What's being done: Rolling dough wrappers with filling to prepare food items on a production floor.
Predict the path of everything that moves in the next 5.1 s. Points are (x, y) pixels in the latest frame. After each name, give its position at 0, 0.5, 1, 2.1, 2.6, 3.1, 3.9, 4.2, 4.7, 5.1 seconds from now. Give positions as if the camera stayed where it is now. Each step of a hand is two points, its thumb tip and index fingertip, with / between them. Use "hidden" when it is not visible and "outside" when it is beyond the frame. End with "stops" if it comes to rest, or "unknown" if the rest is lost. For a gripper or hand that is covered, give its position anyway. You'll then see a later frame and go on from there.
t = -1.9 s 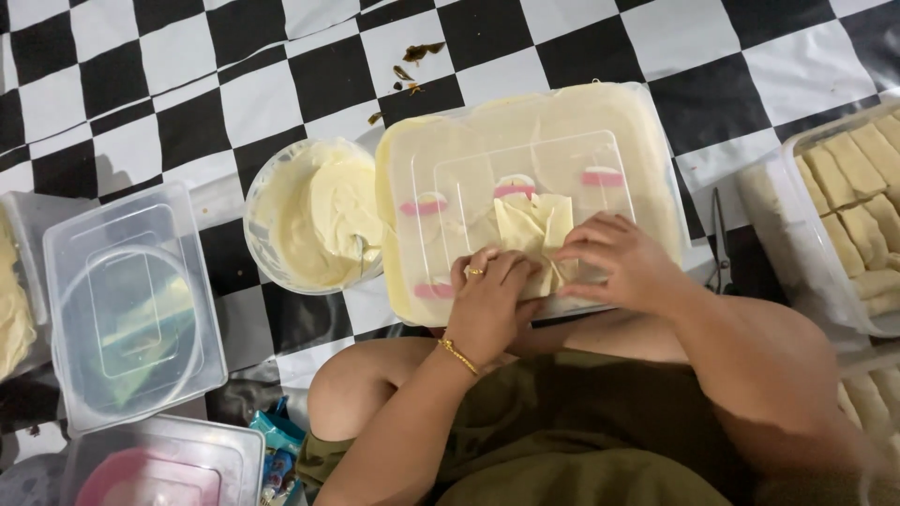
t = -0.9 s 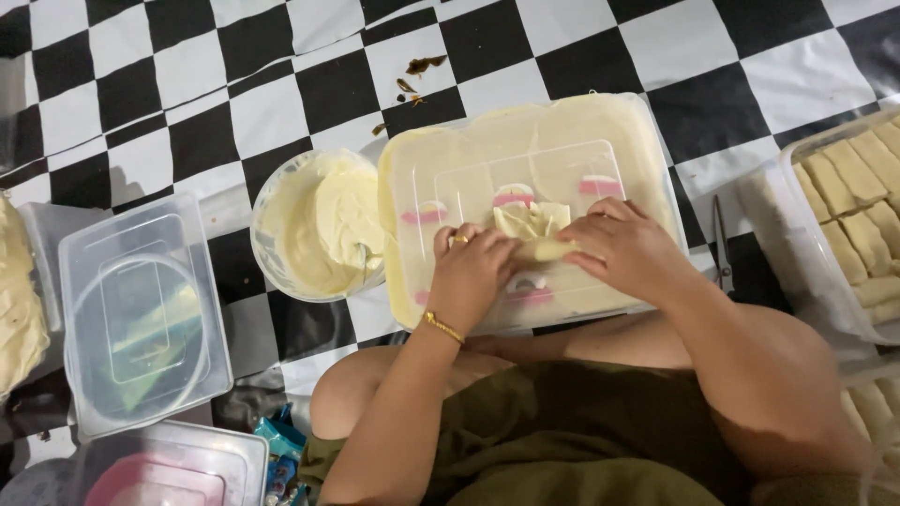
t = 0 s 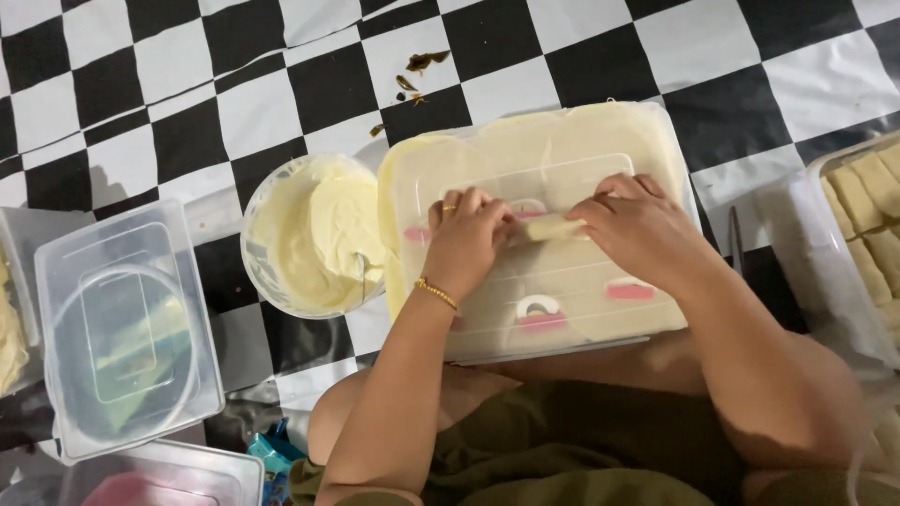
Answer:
filled dough wrapper roll: (546, 228) (560, 216) (554, 255) (754, 211) outside outside hidden hidden hidden hidden
clear rectangular plastic lid: (544, 228) (544, 228) (544, 228) (544, 228) (544, 228) (544, 228) (565, 251) (559, 247) (551, 255) (174, 281)
left hand: (514, 230)/(507, 221) (535, 238)/(538, 199) (516, 228)/(549, 216) (423, 239)/(404, 198) unknown
right hand: (583, 233)/(581, 217) (574, 220)/(562, 196) (568, 329)/(552, 213) (747, 222)/(738, 195) outside outside (710, 248)/(711, 239) (707, 231)/(706, 231) (752, 199)/(711, 211) (753, 211)/(745, 202)

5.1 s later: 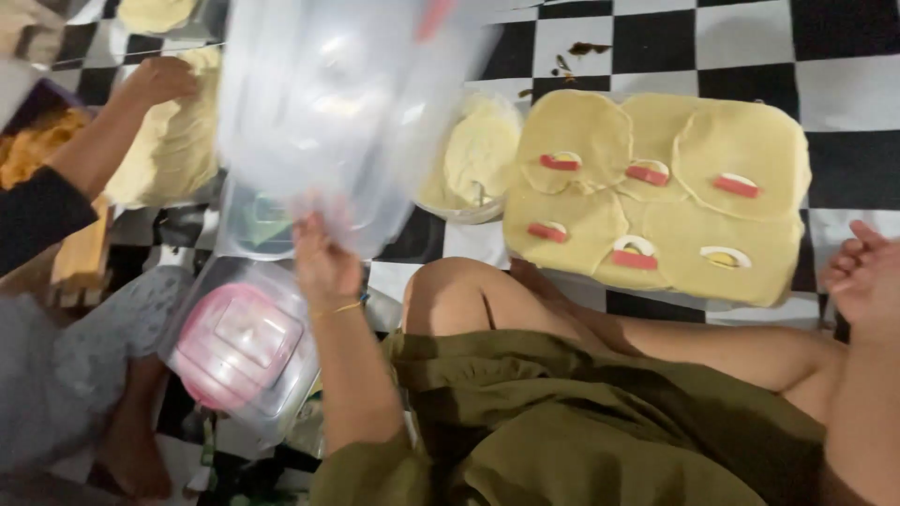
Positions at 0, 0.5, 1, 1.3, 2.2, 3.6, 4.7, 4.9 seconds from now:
clear rectangular plastic lid: (345, 98) (249, 212) (241, 205) stops
metal spoon: (480, 194) (480, 194) hidden hidden (428, 186) (438, 192) (685, 158) (726, 121)
left hand: (311, 223)/(298, 204) (247, 257)/(254, 259) (246, 118)/(232, 135) (263, 132)/(253, 138) (268, 119)/(260, 123) (281, 123)/(271, 122) (290, 124)/(280, 110) (288, 121)/(279, 108)
right hand: (867, 236)/(861, 225) outside/(850, 219) (455, 160)/(455, 157) (463, 176)/(471, 179) (447, 178)/(448, 190) (459, 191)/(461, 198) (713, 184)/(716, 174) (752, 149)/(747, 140)

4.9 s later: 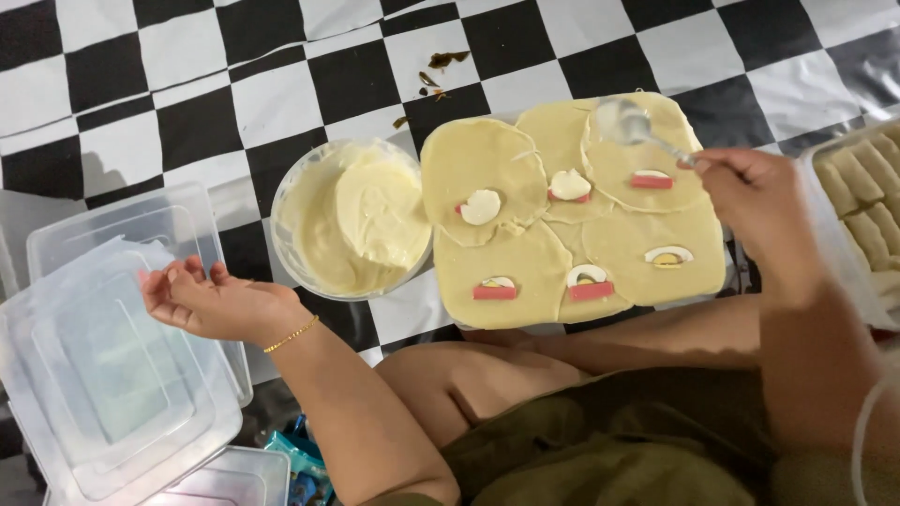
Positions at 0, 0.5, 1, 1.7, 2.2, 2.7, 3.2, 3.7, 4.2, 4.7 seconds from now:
metal spoon: (657, 141) (375, 252) (372, 275) (691, 166) (629, 115) (367, 263) (383, 270) (524, 275) (386, 236) (382, 278)
left hand: (175, 283)/(154, 269) (157, 289)/(143, 294) (161, 284)/(147, 287) (179, 294)/(164, 284) (174, 286)/(152, 280) (150, 294)/(141, 299) (160, 292)/(147, 295) (163, 286)/(153, 283) stops
right hand: (703, 170)/(691, 160) (402, 247)/(406, 255) (393, 270)/(406, 275) (733, 201)/(733, 183) (682, 144)/(676, 131) (396, 255)/(395, 260) (409, 262)/(412, 263) (582, 289)/(570, 270) (424, 233)/(426, 245) (405, 272)/(417, 281)

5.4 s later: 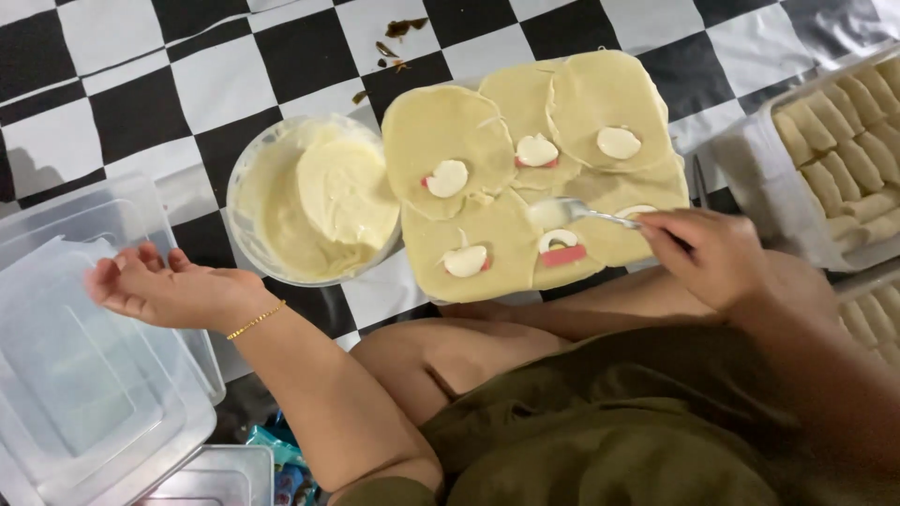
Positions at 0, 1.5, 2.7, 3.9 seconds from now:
metal spoon: (598, 215) (334, 253) (724, 182) (621, 208)
left hand: (125, 268)/(104, 260) (109, 275)/(94, 280) (137, 269)/(121, 260) (127, 267)/(103, 258)
right hand: (652, 236)/(645, 221) (367, 233)/(373, 239) (790, 213)/(781, 202) (680, 232)/(666, 218)

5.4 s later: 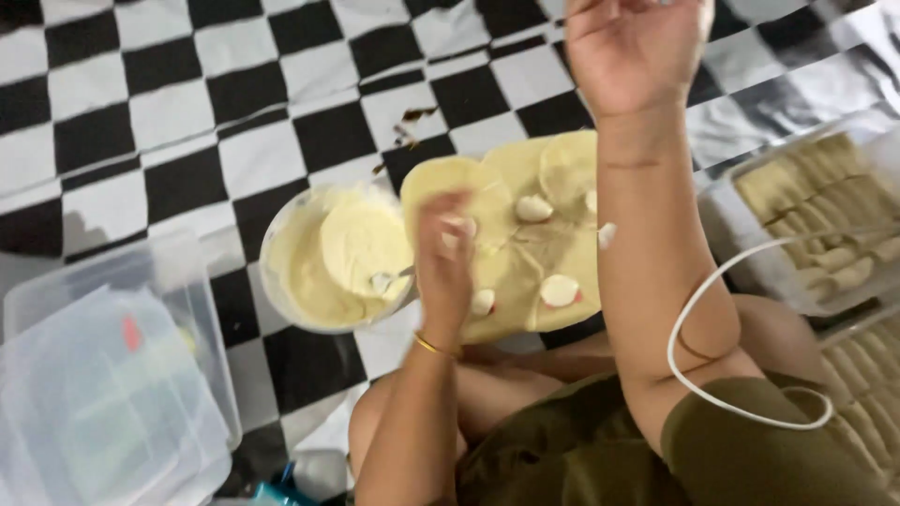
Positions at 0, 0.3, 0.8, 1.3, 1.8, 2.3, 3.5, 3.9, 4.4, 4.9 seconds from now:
left hand: (461, 233)/(461, 221) (664, 308)/(668, 250) (610, 296)/(608, 233) (461, 270)/(447, 257) (472, 264)/(452, 248) (460, 226)/(447, 229) (433, 227)/(429, 227) (458, 238)/(459, 233) (453, 232)/(456, 211) (464, 243)/(458, 226)

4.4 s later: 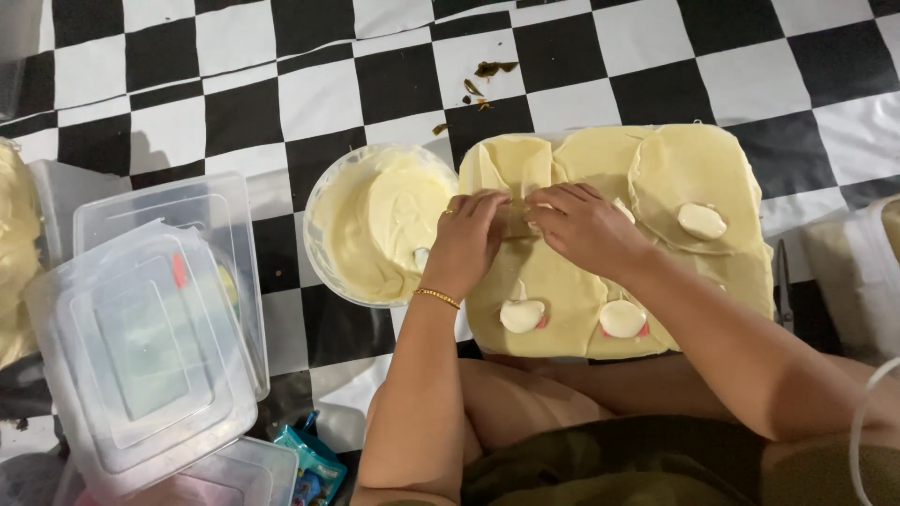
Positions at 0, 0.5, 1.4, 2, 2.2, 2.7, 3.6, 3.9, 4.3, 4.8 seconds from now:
round dough wrapper with filling: (515, 191) (517, 191) (518, 179) (518, 162) (520, 161) (518, 163) (522, 157) (521, 153) (518, 147) (523, 125)
left hand: (501, 225)/(507, 202) (511, 237)/(507, 217) (505, 208)/(501, 189) (498, 178)/(498, 168) (501, 177)/(500, 166) (502, 166)/(504, 159) (507, 177)/(504, 153) (508, 166)/(504, 144) (501, 156)/(506, 132) (501, 149)/(499, 119)
right hand: (544, 221)/(534, 213) (533, 238)/(536, 214) (536, 203)/(539, 188) (513, 109)/(501, 113) (519, 97)/(503, 100) (504, 110)/(495, 120) (523, 126)/(510, 124) (528, 182)/(518, 150) (536, 152)/(531, 143) (541, 140)/(533, 108)

